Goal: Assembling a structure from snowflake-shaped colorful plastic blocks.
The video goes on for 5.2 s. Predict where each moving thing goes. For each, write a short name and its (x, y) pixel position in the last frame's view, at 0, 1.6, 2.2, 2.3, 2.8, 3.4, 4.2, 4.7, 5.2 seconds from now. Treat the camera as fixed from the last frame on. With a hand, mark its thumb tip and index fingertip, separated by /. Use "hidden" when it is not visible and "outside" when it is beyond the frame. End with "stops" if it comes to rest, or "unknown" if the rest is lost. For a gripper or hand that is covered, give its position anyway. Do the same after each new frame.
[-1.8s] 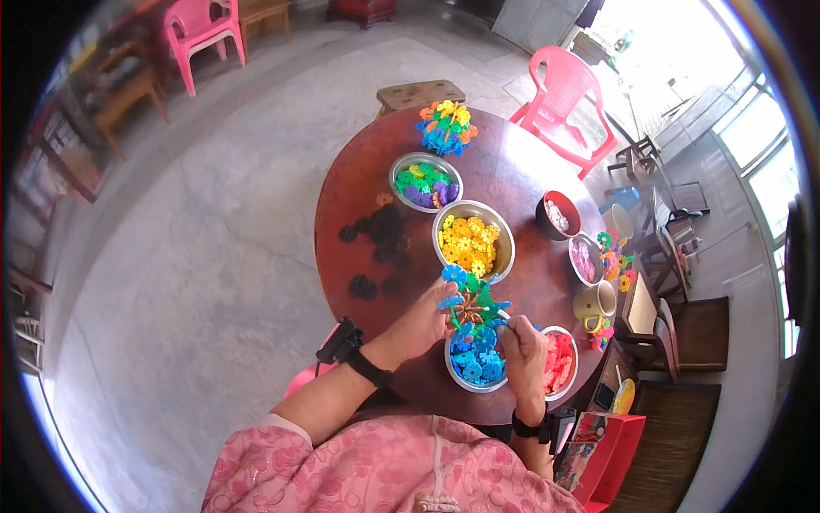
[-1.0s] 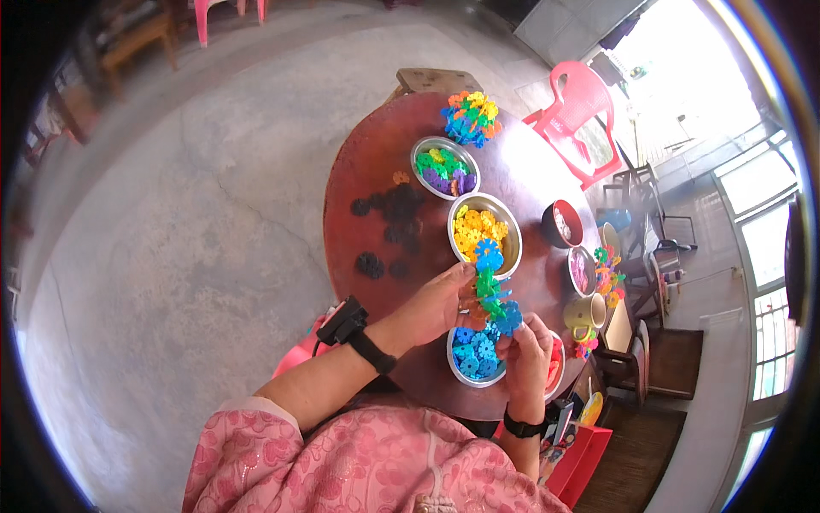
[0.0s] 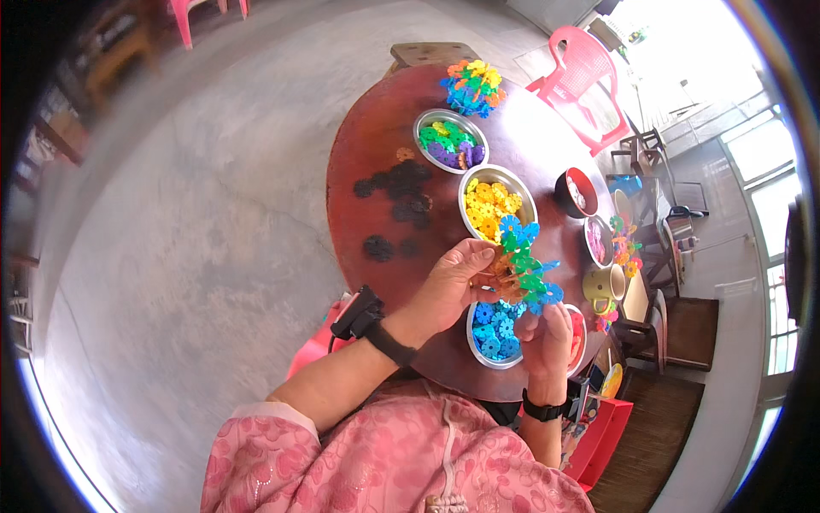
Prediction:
green, blue and brown snowflake-block structure: (518, 268) (497, 261) stops
left hand: (486, 243)/(496, 247) (476, 260)/(494, 242) (475, 253)/(491, 241) (479, 255)/(494, 241) (475, 251)/(492, 242) (476, 250)/(495, 242) (476, 255)/(495, 242) (479, 254)/(499, 243) (476, 247)/(496, 244)
right hand: (551, 298)/(537, 293) (510, 305)/(521, 302) (515, 302)/(521, 303) (517, 301)/(521, 304) (522, 300)/(523, 306) stops

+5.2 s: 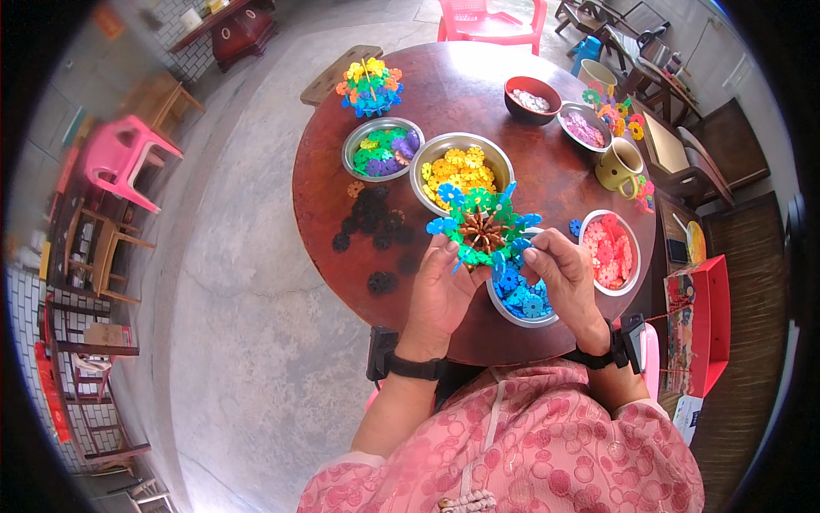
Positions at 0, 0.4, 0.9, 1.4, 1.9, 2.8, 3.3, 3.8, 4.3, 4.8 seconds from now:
green, blue and brown snowflake-block structure: (482, 230) (483, 229) (481, 230) (490, 236) (517, 261) (516, 261) (518, 262) (497, 263) (504, 270) (505, 287)
left hand: (446, 235)/(470, 215) (446, 234)/(470, 214) (453, 237)/(466, 215) (461, 239)/(474, 215) (500, 268)/(494, 223) (511, 272)/(499, 216) (469, 253)/(503, 233) (458, 242)/(501, 228) (469, 247)/(507, 230) (484, 265)/(503, 242)

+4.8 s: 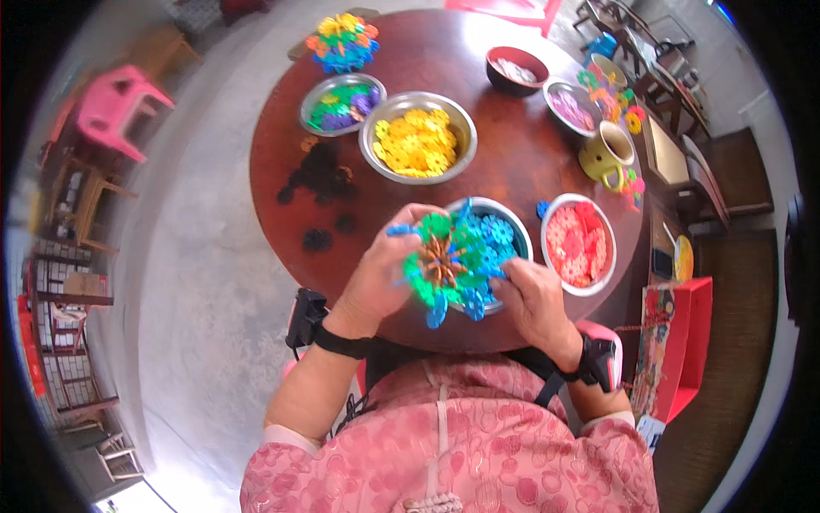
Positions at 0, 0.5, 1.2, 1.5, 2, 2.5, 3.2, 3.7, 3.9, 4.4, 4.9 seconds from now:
green, blue and brown snowflake-block structure: (443, 263) (448, 274) (449, 278) (450, 278) (446, 275) (480, 246) (475, 250) (472, 254) (464, 246) (464, 251) (444, 252)
left hand: (415, 232)/(447, 211) (419, 237)/(462, 218) (429, 245)/(464, 224) (432, 245)/(465, 225) (423, 241)/(464, 223) (434, 224)/(462, 201) (433, 224)/(464, 208) (433, 223)/(472, 212) (428, 220)/(463, 209) (421, 226)/(456, 214) (387, 230)/(425, 207)
right hand: (493, 280)/(504, 278) (496, 291)/(506, 287) (495, 298)/(502, 294) (495, 299)/(504, 295) (489, 295)/(501, 293) (526, 266)/(537, 274) (519, 271)/(527, 276) (518, 275)/(527, 279) (514, 268)/(521, 274) (509, 277)/(520, 276) (496, 302)/(502, 284)

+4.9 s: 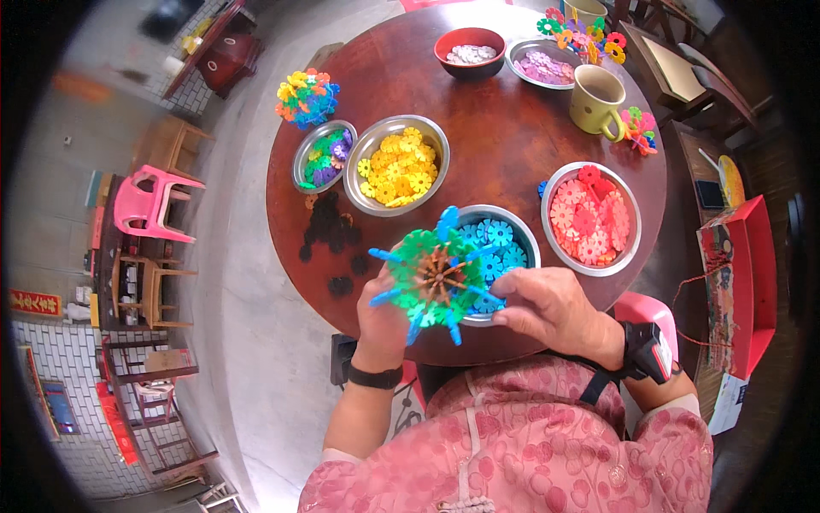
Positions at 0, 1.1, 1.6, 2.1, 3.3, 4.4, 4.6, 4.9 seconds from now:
green, blue and brown snowflake-block structure: (436, 276) (394, 302) (397, 300) (401, 292) (425, 260) (461, 280) (475, 282) (477, 286)
left hand: (380, 270)/(416, 233) (345, 289)/(401, 268) (342, 288)/(399, 266) (348, 287)/(390, 253) (382, 271)/(400, 218) (421, 280)/(440, 234) (429, 280)/(452, 238) (429, 276)/(459, 239)
right hand: (496, 315)/(500, 294) (525, 350)/(516, 336) (524, 354)/(517, 339) (521, 360)/(515, 341) (525, 323)/(516, 296) (528, 302)/(521, 283) (530, 311)/(533, 303) (527, 321)/(534, 313)

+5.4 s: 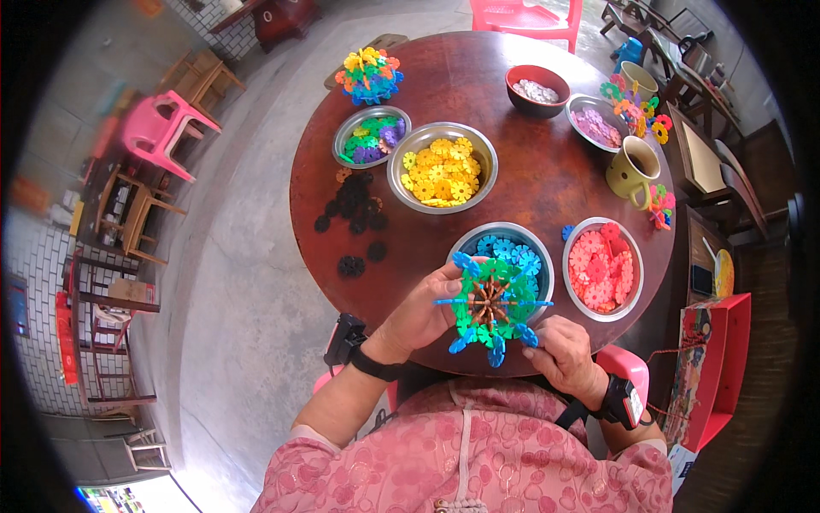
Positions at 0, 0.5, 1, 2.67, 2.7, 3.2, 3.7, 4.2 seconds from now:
green, blue and brown snowflake-block structure: (492, 303) (489, 306) (482, 296) (491, 299) (490, 300) (494, 304) (490, 298) (473, 287)
left hand: (459, 278)/(488, 256) (457, 279)/(489, 260) (449, 275)/(477, 248) (461, 291)/(483, 250) (460, 292)/(483, 250) (460, 299)/(487, 257) (458, 293)/(483, 248) (432, 272)/(472, 237)
right hand: (523, 350)/(533, 342) (519, 357)/(531, 347) (523, 341)/(530, 331) (547, 326)/(533, 323) (546, 327)/(533, 324) (549, 330)/(535, 328) (549, 317)/(536, 328) (534, 327)/(527, 325)

